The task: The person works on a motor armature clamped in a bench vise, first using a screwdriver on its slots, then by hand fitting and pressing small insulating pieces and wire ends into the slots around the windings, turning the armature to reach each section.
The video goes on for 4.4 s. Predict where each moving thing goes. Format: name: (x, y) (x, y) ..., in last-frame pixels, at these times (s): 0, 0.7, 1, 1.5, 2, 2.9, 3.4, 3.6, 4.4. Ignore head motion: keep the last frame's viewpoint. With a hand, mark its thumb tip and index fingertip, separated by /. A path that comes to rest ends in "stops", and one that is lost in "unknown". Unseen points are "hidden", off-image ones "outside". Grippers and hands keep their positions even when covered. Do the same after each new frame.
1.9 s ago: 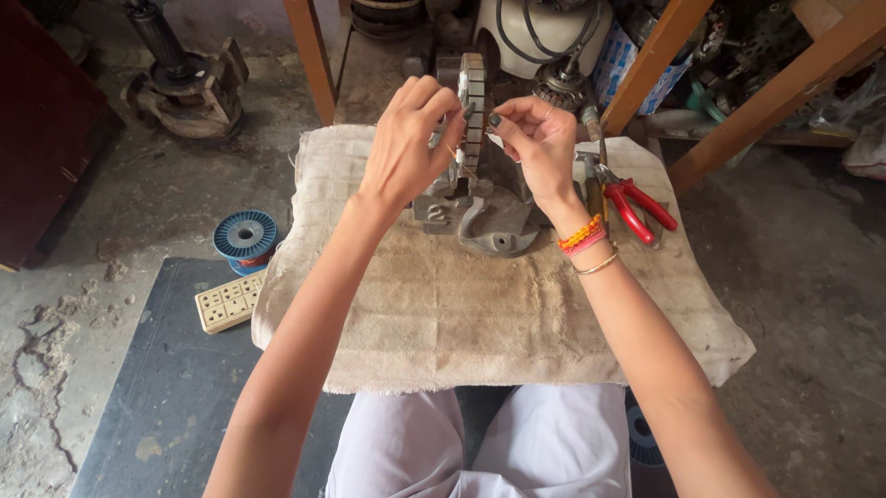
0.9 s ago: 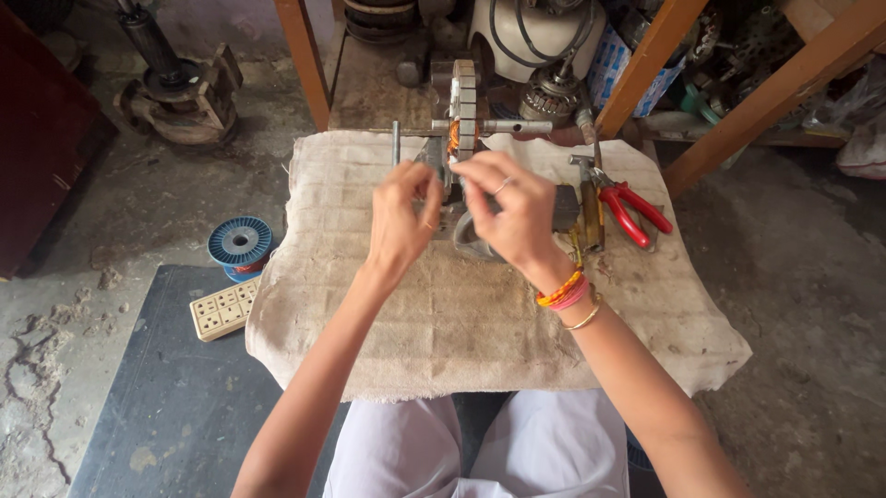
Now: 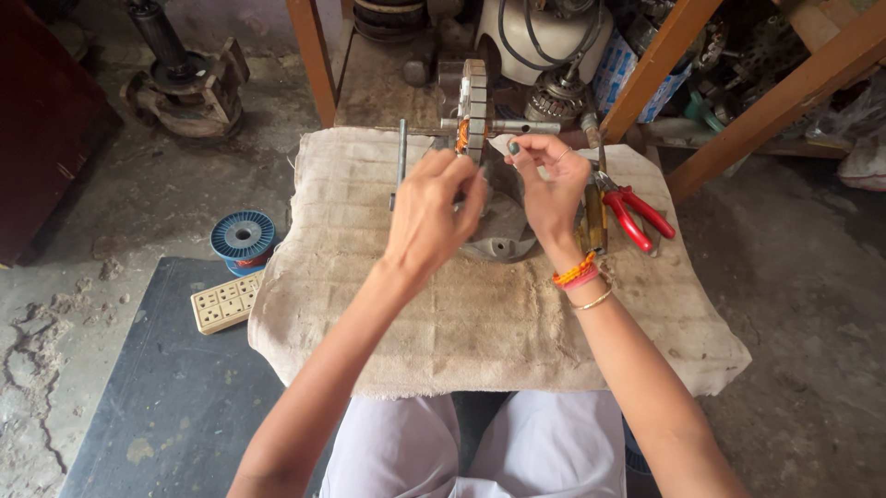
thin copper winding wire: (493, 152) (478, 149) (475, 146) (492, 131) (446, 144) (450, 168) (464, 172) (471, 158) (492, 122)
left hand: (478, 176)/(467, 186) (452, 160)/(452, 182) (447, 152)/(452, 172) (476, 124)/(478, 143) (417, 125)/(425, 144) (428, 179)/(438, 197) (454, 184)/(471, 195) (457, 174)/(470, 187) (458, 99)/(470, 128)
right hand: (512, 147)/(511, 142) (503, 154)/(499, 151) (499, 143)/(496, 137) (505, 134)/(501, 133) (490, 140)/(483, 139) (479, 181)/(463, 171) (484, 169)/(479, 163) (491, 161)/(490, 155) (512, 134)/(508, 135)

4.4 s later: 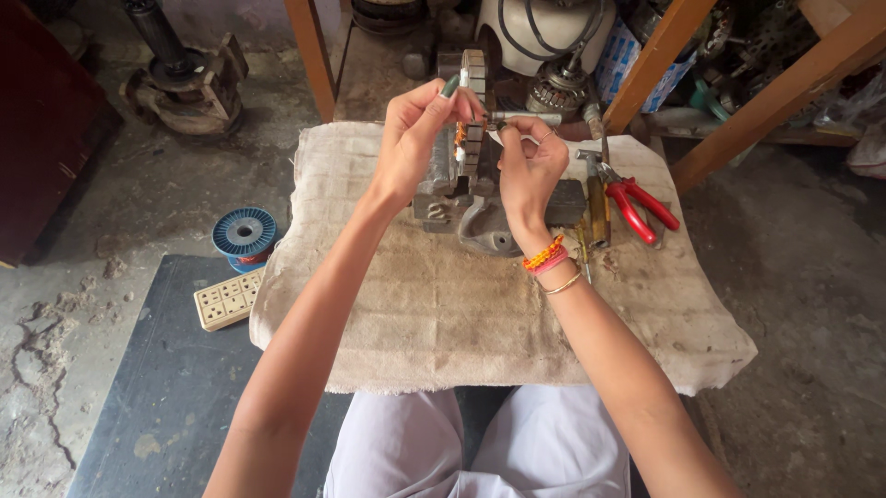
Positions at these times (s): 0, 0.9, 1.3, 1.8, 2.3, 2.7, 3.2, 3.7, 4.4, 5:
thin copper winding wire: (486, 116) (448, 157) (448, 178) (453, 191) (449, 194) (497, 137) (503, 133) (498, 128) (552, 104) (523, 123)
left hand: (450, 94)/(463, 122) (420, 161)/(437, 177) (442, 193)/(450, 196) (426, 202)/(430, 204) (433, 201)/(472, 154) (425, 184)/(458, 149) (424, 186)/(452, 145) (418, 194)/(452, 149) (507, 151)/(491, 107) (520, 101)/(526, 91)
right hand: (508, 127)/(503, 129) (490, 157)/(486, 141) (450, 186)/(438, 160) (456, 200)/(450, 189) (457, 207)/(446, 198) (528, 140)/(509, 140) (533, 129)/(515, 132) (525, 126)/(509, 128) (565, 105)/(549, 104) (496, 132)/(509, 93)

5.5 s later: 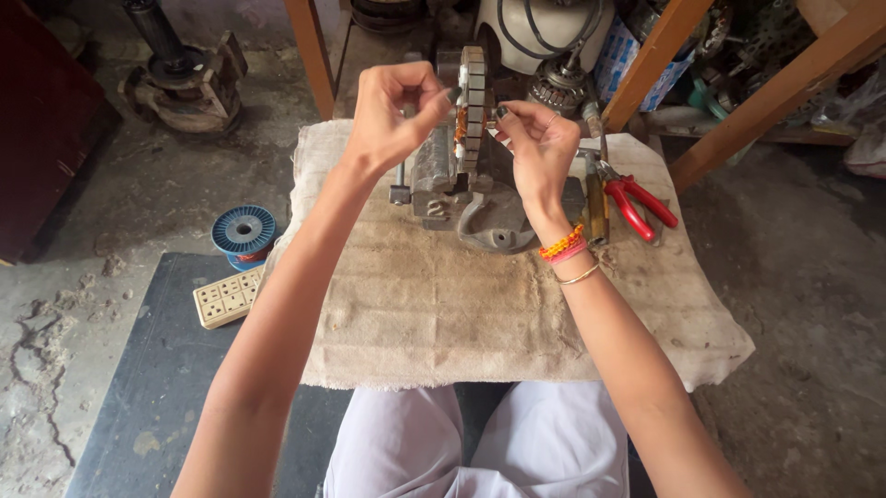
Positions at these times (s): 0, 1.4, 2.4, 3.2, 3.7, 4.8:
thin copper winding wire: (479, 108) (442, 142) (453, 139) (471, 110) (452, 120) (437, 173)
left hand: (440, 95)/(424, 112) (422, 163)/(431, 176) (421, 145)/(424, 164) (438, 105)/(440, 104) (431, 113)/(431, 111) (415, 200)/(419, 195)
right hand: (505, 113)/(502, 107) (513, 139)/(506, 127) (489, 157)/(483, 156) (507, 111)/(495, 119) (505, 116)/(495, 119) (485, 168)/(466, 160)

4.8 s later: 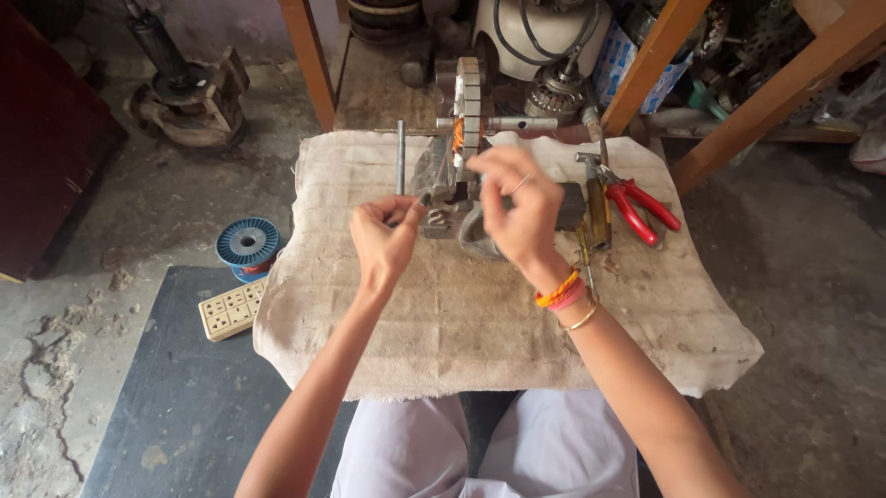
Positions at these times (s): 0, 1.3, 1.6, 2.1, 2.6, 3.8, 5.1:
thin copper winding wire: (438, 177) (471, 153) (481, 126) (449, 122) (437, 171) (473, 160) (453, 127)
left hand: (416, 205)/(420, 200) (444, 164)/(444, 158) (442, 131)/(444, 126) (422, 121)/(425, 119) (410, 203)/(420, 199) (451, 172)/(449, 164) (426, 119)/(427, 108)
right hand: (486, 171)/(467, 163) (492, 155)/(495, 154) (502, 129)/(503, 129) (496, 121)/(494, 119) (495, 159)/(486, 148) (482, 163)/(486, 159) (499, 122)/(496, 122)

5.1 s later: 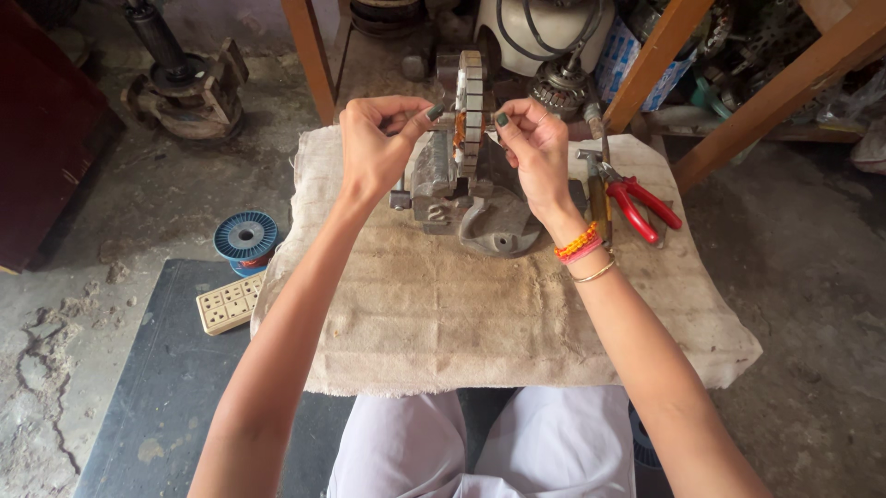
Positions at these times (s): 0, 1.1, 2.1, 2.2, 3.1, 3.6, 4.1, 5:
thin copper winding wire: (454, 122) (451, 194) (470, 174) (470, 172) (471, 132) (441, 171) (466, 192) (478, 179)
left hand: (427, 114)/(428, 102) (441, 210)/(443, 201) (437, 185)/(437, 173) (437, 182)/(435, 170) (433, 133)/(435, 120) (417, 198)/(422, 193) (459, 208)/(457, 199) (446, 196)/(447, 182)
right hand: (500, 118)/(497, 118) (460, 199)/(447, 188) (493, 177)/(489, 165) (495, 176)/(491, 166) (505, 137)/(498, 128) (504, 163)/(492, 149) (475, 188)/(465, 180) (496, 179)/(496, 179)

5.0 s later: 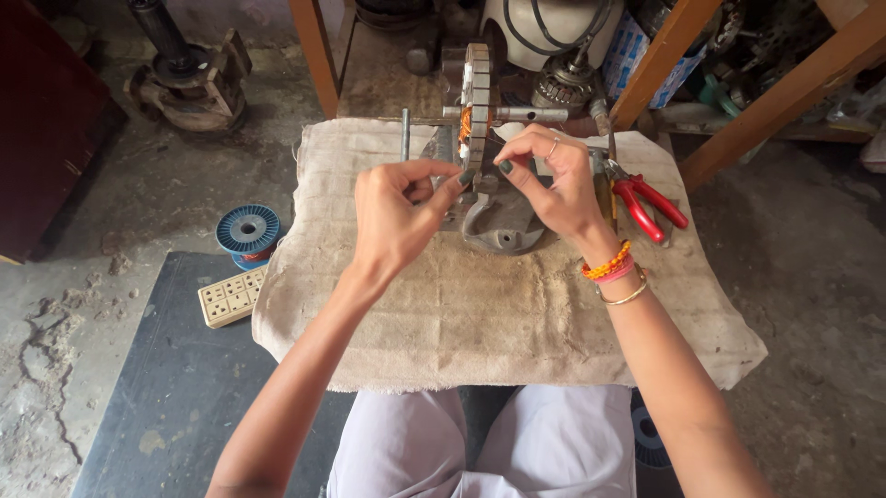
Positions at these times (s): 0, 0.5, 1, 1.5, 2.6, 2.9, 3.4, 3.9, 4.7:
thin copper winding wire: (485, 165) (471, 111) (440, 153) (468, 177) (476, 112) (446, 130) (452, 192) (485, 175) (487, 151)
left hand: (451, 182)/(452, 168) (436, 110)/(437, 97) (412, 178)/(419, 173) (463, 202)/(462, 187) (434, 106)/(437, 92) (416, 138)/(419, 133) (443, 212)/(450, 210) (481, 204)/(487, 197) (452, 167)/(455, 164)
right hand: (504, 164)/(504, 164) (511, 118)/(504, 116) (520, 142)/(515, 128) (478, 176)/(461, 163) (511, 125)/(506, 117) (505, 126)/(497, 115) (473, 187)/(451, 178) (493, 161)/(485, 147) (514, 148)/(508, 138)

